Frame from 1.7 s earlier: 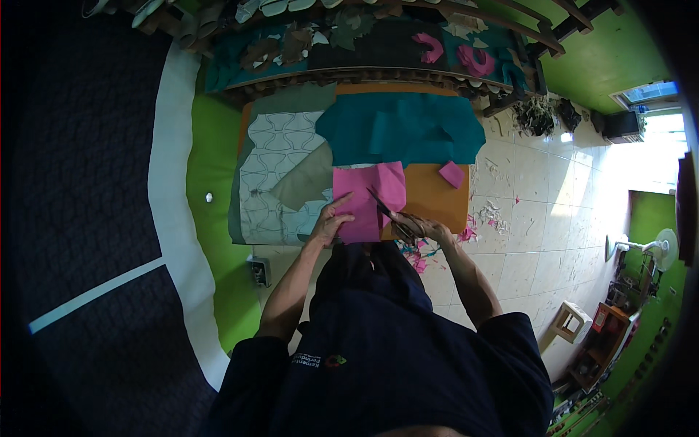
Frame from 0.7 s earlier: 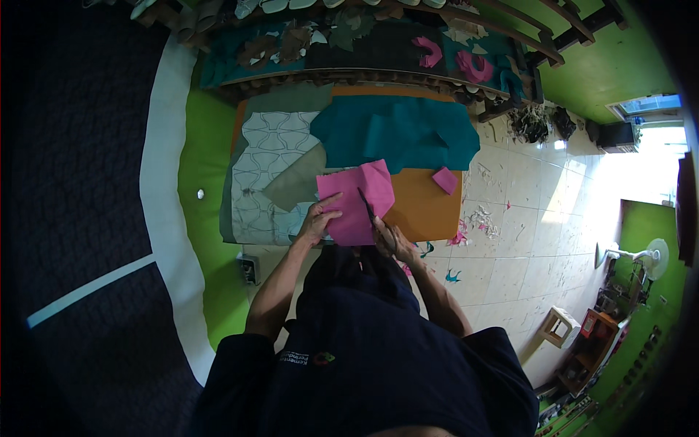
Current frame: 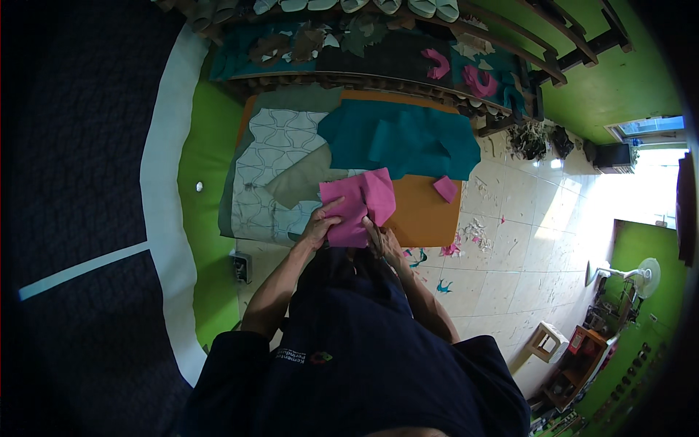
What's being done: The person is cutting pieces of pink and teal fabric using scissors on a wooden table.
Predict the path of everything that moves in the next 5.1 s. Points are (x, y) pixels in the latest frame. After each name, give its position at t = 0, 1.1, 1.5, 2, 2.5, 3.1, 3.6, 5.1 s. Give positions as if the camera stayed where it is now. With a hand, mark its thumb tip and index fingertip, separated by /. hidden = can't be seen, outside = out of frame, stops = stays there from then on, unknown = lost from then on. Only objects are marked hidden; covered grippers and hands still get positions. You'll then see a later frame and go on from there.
large metal scissors: (375, 226) (372, 189) (379, 191) (376, 242) (373, 246) (371, 237) stops
large pink fabric piece: (356, 206) (348, 199) (337, 178) (342, 175) (346, 178) (351, 194) (355, 198) (359, 210)
left hand: (341, 221)/(345, 198) (339, 204)/(344, 178) (318, 168)/(312, 146) (336, 222)/(335, 216) (351, 201)/(350, 169) (356, 211)/(359, 170) (359, 216)/(359, 171) (358, 220)/(353, 168)
right hand: (367, 220)/(367, 240) (362, 181)/(367, 196) (361, 191)/(370, 195) (370, 256)/(376, 256) (364, 261)/(370, 261) (358, 252)/(373, 256) (357, 249)/(374, 256) (357, 245)/(374, 253)

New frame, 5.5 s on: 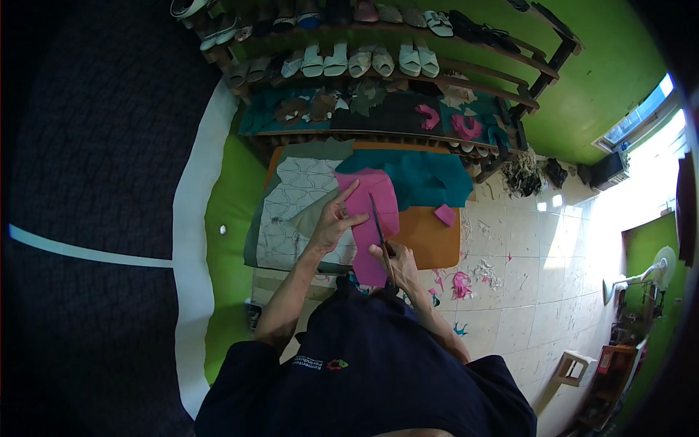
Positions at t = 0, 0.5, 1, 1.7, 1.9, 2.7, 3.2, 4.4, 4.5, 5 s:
large metal scissors: (382, 240) (381, 240) (382, 238) (383, 234) (381, 234) (383, 234) (385, 233) (384, 213) (385, 208) (418, 189)
large pink fabric piece: (370, 219) (368, 217) (369, 214) (370, 211) (364, 202) (372, 198) (373, 201) (378, 197) (377, 196) (379, 211)
left hand: (367, 219)/(360, 183) (363, 214)/(358, 184) (366, 215)/(358, 184) (363, 216)/(357, 185) (364, 215)/(358, 183) (370, 224)/(366, 185) (366, 216)/(364, 189) (374, 216)/(370, 189) stops
right hand: (369, 249)/(386, 260) (369, 250)/(386, 264) (370, 248)/(385, 262) (372, 247)/(391, 261) (371, 248)/(386, 261) (378, 244)/(385, 257) (381, 246)/(386, 262) (376, 219)/(382, 238) (378, 212)/(383, 232) (390, 205)/(404, 204)

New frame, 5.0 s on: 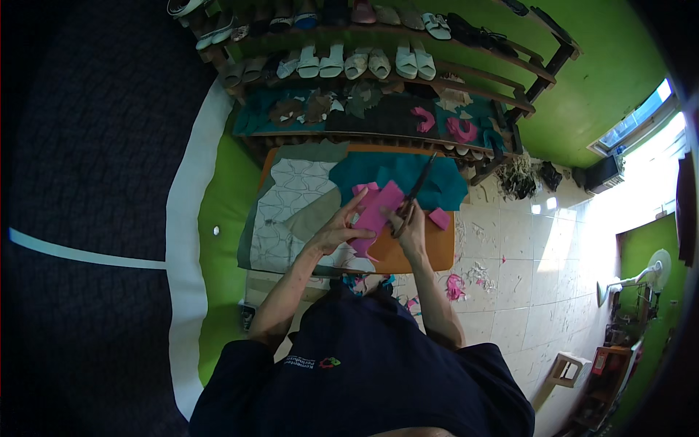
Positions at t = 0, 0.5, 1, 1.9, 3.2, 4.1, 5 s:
large metal scissors: (413, 193) (453, 219) (367, 278) (342, 265) (341, 261) (344, 259) (354, 252)
large pink fabric piece: (374, 215) (380, 235) (375, 233) (374, 236) (376, 232) stops
left hand: (368, 234)/(368, 193) (332, 257)/(340, 232) (323, 247)/(317, 239) (331, 250)/(326, 240) (332, 248)/(326, 239) (328, 237)/(326, 224) (343, 235)/(341, 219)
right hand: (384, 209)/(399, 208) (432, 218)/(440, 222) (366, 284)/(371, 294) (335, 267)/(342, 272) (334, 266)/(344, 277) (336, 270)/(349, 278) (346, 263)/(361, 276)

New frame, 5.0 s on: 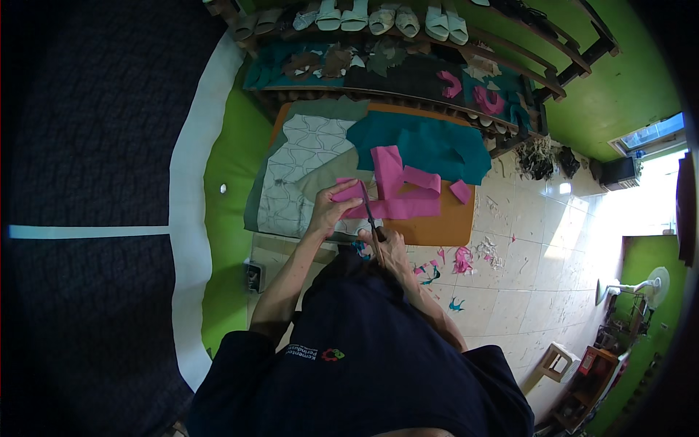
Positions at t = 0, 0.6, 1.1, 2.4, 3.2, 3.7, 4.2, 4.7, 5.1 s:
large metal scissors: (371, 221) (374, 241) (374, 244) (375, 245) (377, 237) stops
left hand: (361, 202)/(359, 184) (354, 229)/(356, 215) (350, 234)/(358, 221) (341, 223)/(340, 207) (359, 208)/(356, 189) (367, 209)/(363, 188) (367, 209)/(364, 188) (372, 216)/(368, 194) (369, 223)/(365, 198)
right hand: (361, 233)/(376, 247) (370, 252)/(381, 268) (368, 258)/(381, 269) (368, 262)/(387, 275) (368, 245)/(376, 257) stops

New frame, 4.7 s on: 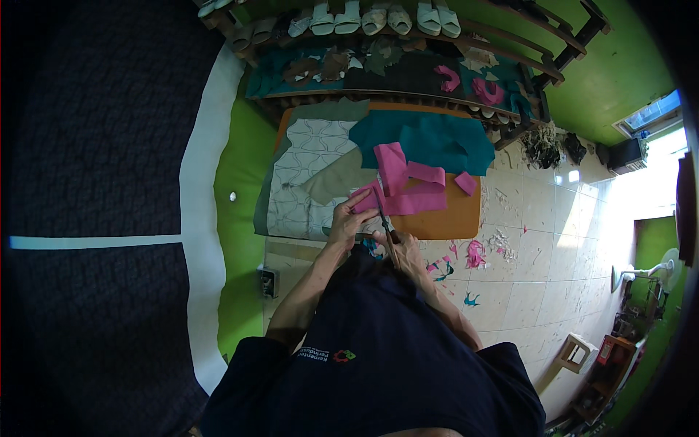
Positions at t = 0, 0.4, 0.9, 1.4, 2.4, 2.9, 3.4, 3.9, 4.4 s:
large metal scissors: (386, 225) (384, 228) (385, 249) (412, 241) (381, 250) (366, 244) (367, 245) (367, 240) (371, 247)
left hand: (377, 212)/(372, 191) (375, 220)/(369, 196) (332, 220)/(324, 205) (363, 211)/(367, 194) (355, 223)/(351, 212) (359, 233)/(355, 220) (358, 231)/(354, 219) (357, 230)/(352, 219) (332, 221)/(318, 206)
right hand: (376, 236)/(390, 250) (376, 239)/(389, 252) (376, 259)/(389, 270) (404, 249)/(406, 264) (375, 253)/(380, 275) (360, 248)/(368, 269) (358, 248)/(368, 264) (357, 246)/(364, 252) (366, 254)/(375, 269)

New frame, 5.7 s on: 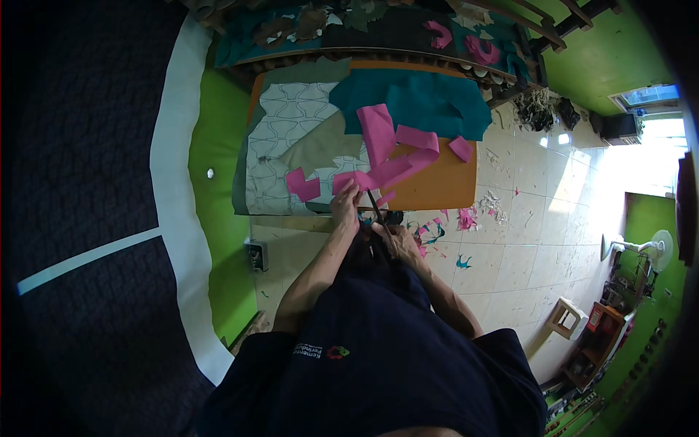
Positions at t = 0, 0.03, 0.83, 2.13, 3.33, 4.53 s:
left hand: (358, 188)/(353, 178) (357, 188)/(352, 178) (351, 193)/(345, 181) (334, 188)/(329, 186) (356, 196)/(352, 184) (354, 189)/(342, 172)
right hand: (376, 224)/(381, 240) (376, 225)/(380, 241) (357, 215)/(365, 223) (370, 225)/(378, 236) (362, 219)/(368, 234) (364, 211)/(370, 221)

